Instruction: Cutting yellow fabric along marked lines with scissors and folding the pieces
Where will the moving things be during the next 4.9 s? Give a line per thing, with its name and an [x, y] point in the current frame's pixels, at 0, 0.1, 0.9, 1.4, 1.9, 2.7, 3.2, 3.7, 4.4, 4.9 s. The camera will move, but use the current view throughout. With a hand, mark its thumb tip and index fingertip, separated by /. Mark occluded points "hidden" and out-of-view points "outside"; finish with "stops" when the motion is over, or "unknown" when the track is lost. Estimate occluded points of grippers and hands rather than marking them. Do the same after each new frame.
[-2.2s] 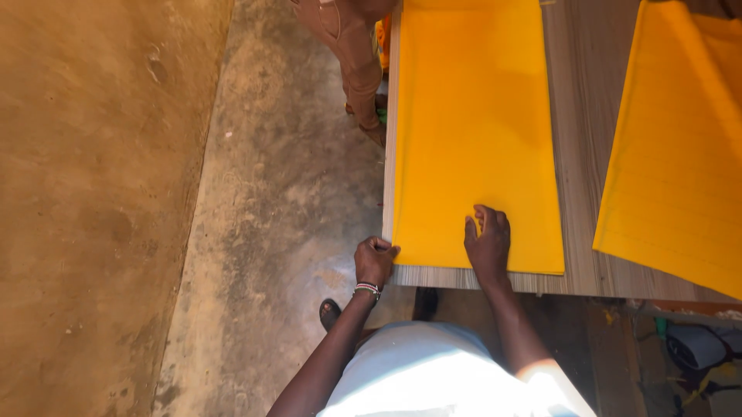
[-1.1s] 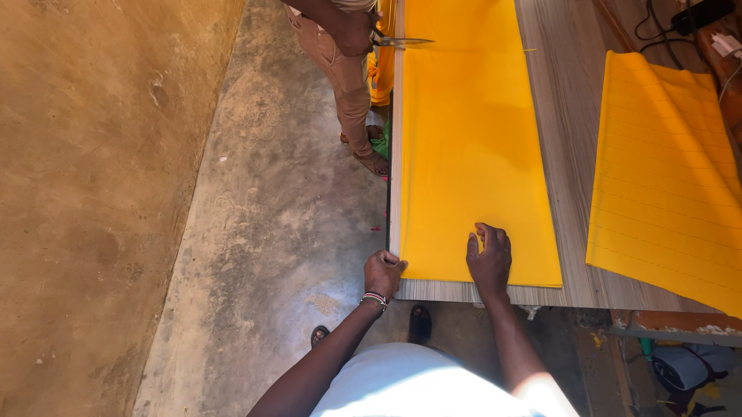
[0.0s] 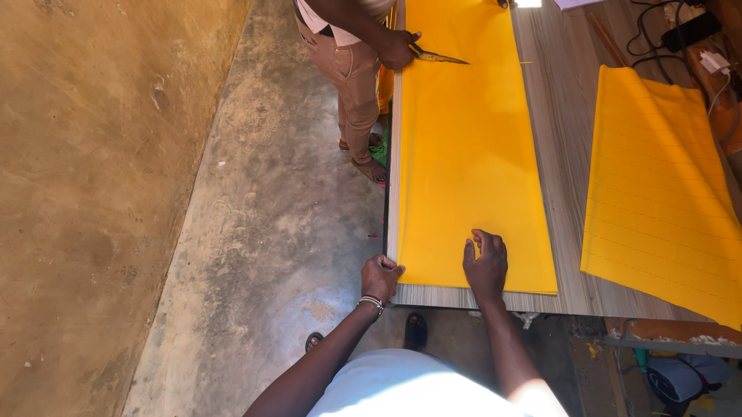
left hand: [403, 268]/[397, 269] [403, 268]/[397, 270] [403, 269]/[398, 270] [401, 269]/[396, 271] [439, 246]/[427, 231] [443, 223]/[428, 199] [409, 249]/[405, 223] [401, 253]/[394, 228] [273, 284]/[274, 285] [258, 247]/[271, 258]
right hand: [470, 243]/[474, 233] [470, 243]/[474, 233] [471, 242]/[475, 233] [472, 243]/[476, 233] [473, 242]/[476, 233] [476, 243]/[478, 234] [476, 247]/[478, 237] [471, 247]/[475, 235] [296, 300]/[298, 280] [306, 302]/[310, 286]

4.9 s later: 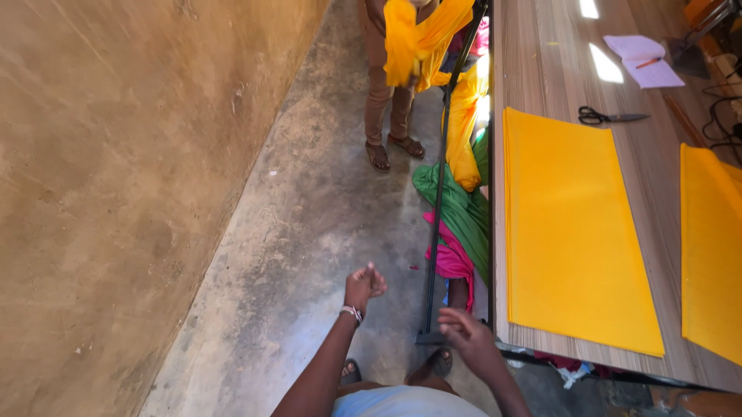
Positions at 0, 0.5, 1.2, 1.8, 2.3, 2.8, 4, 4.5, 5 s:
long yellow fabric: [420, 41] [454, 170] [363, 244] [363, 191] [300, 198] [354, 195] [397, 167] [406, 193] [408, 193]
left hand: [369, 262]/[378, 275] [479, 211]/[465, 183] [338, 244]/[344, 252] [387, 254]/[393, 247] [28, 232]/[22, 257] [208, 239]/[205, 226] [396, 283]/[398, 287] [404, 262]/[402, 253] [384, 277]/[382, 263]
right hand: [445, 324]/[442, 309] [505, 186]/[455, 181] [393, 305]/[388, 303] [380, 262]/[366, 253] [469, 276]/[467, 283] [492, 280]/[492, 285] [429, 308]/[421, 301] [436, 306]/[433, 308] [430, 328]/[431, 333]

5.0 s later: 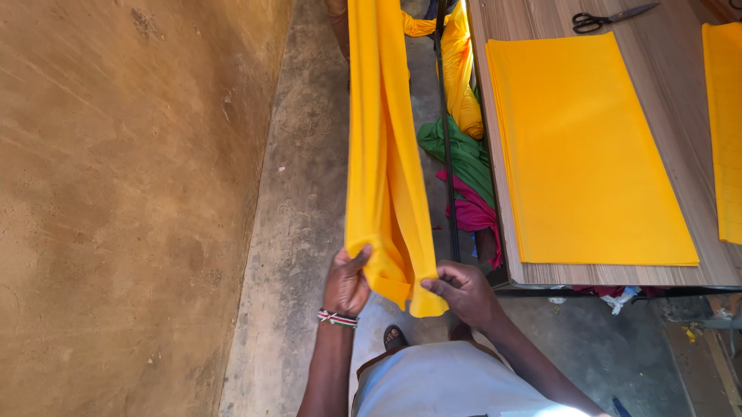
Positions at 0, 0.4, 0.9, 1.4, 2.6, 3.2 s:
long yellow fabric: [385, 156] [376, 136] [363, 152] [360, 168] [393, 172] [390, 181]
left hand: [371, 244]/[369, 232] [378, 250]/[382, 243] [378, 249]/[385, 242] [380, 265]/[388, 268] [386, 290]/[400, 290] [374, 302]/[392, 295]
right hand: [423, 283]/[426, 287] [422, 284]/[426, 288] [408, 283]/[408, 283] [395, 286]/[388, 283] [393, 305]/[398, 307] [385, 313]/[393, 318]

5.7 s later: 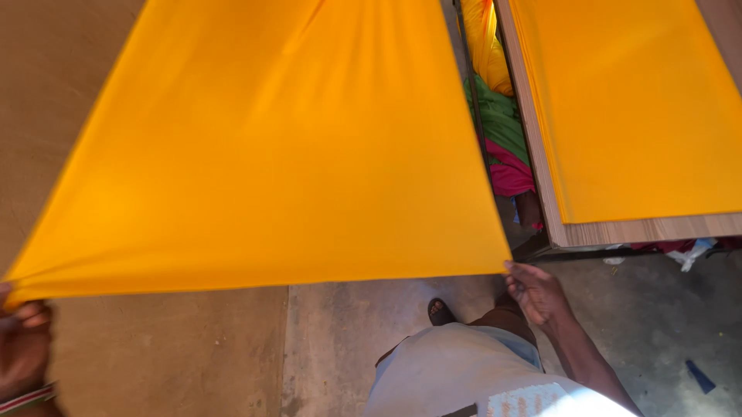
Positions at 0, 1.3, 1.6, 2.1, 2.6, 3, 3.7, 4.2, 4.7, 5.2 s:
long yellow fabric: [284, 156] [375, 118] [396, 115] [398, 87] [370, 40] [317, 48] [571, 71] [638, 105] [645, 114] [645, 129]
right hand: [509, 269]/[508, 264] [403, 212]/[402, 212] [407, 211]/[411, 218] [414, 196]/[422, 208] [434, 113]/[426, 111] [400, 158]/[381, 152] [688, 143]/[690, 151] outside outside outside

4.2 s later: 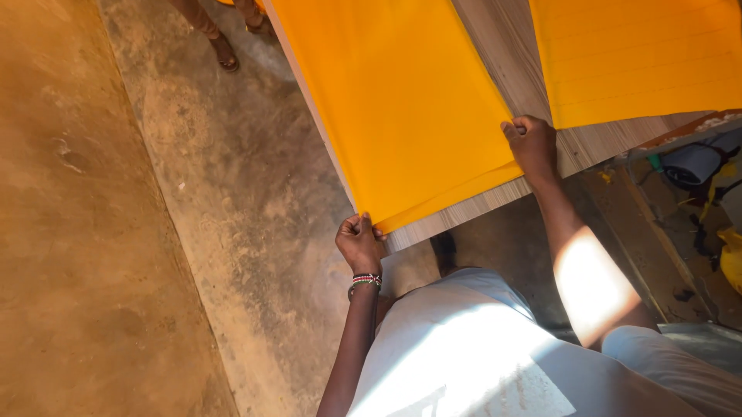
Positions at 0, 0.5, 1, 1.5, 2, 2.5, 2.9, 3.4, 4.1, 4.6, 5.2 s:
long yellow fabric: [400, 104] [406, 113] [410, 129] [412, 128] [406, 110] [407, 103] [409, 100] [410, 93] [415, 95] [403, 73] [403, 73]
left hand: [364, 216]/[367, 219] [372, 217]/[374, 220] [375, 220]/[374, 225] [374, 222]/[374, 228] [375, 224]/[375, 231] [377, 225]/[377, 231] [378, 225]/[378, 232] [378, 223]/[378, 230] [374, 223]/[373, 229] [402, 182]/[377, 155] [401, 184]/[375, 158]
right hand: [502, 126]/[506, 129] [520, 139]/[524, 135] [526, 145]/[531, 141] [527, 148]/[534, 146] [528, 152]/[535, 151] [530, 152]/[536, 152] [535, 150]/[539, 149] [537, 149]/[540, 148] [538, 149]/[539, 146] [532, 153]/[534, 147] [533, 152]/[529, 147]

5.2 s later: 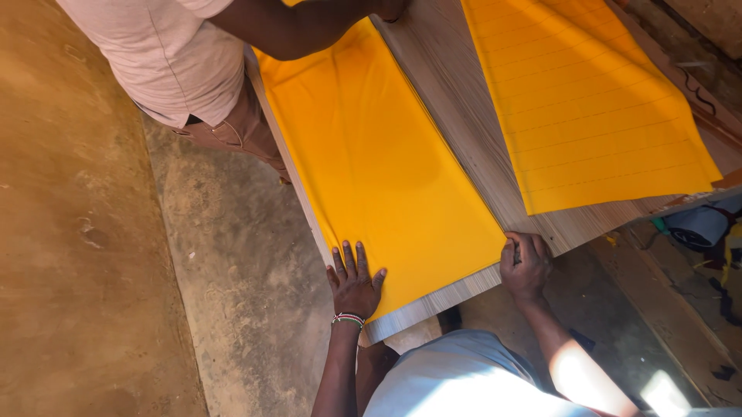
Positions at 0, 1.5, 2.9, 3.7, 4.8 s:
left hand: [385, 269]/[360, 244] [347, 280]/[354, 283] [346, 280]/[354, 289] stops

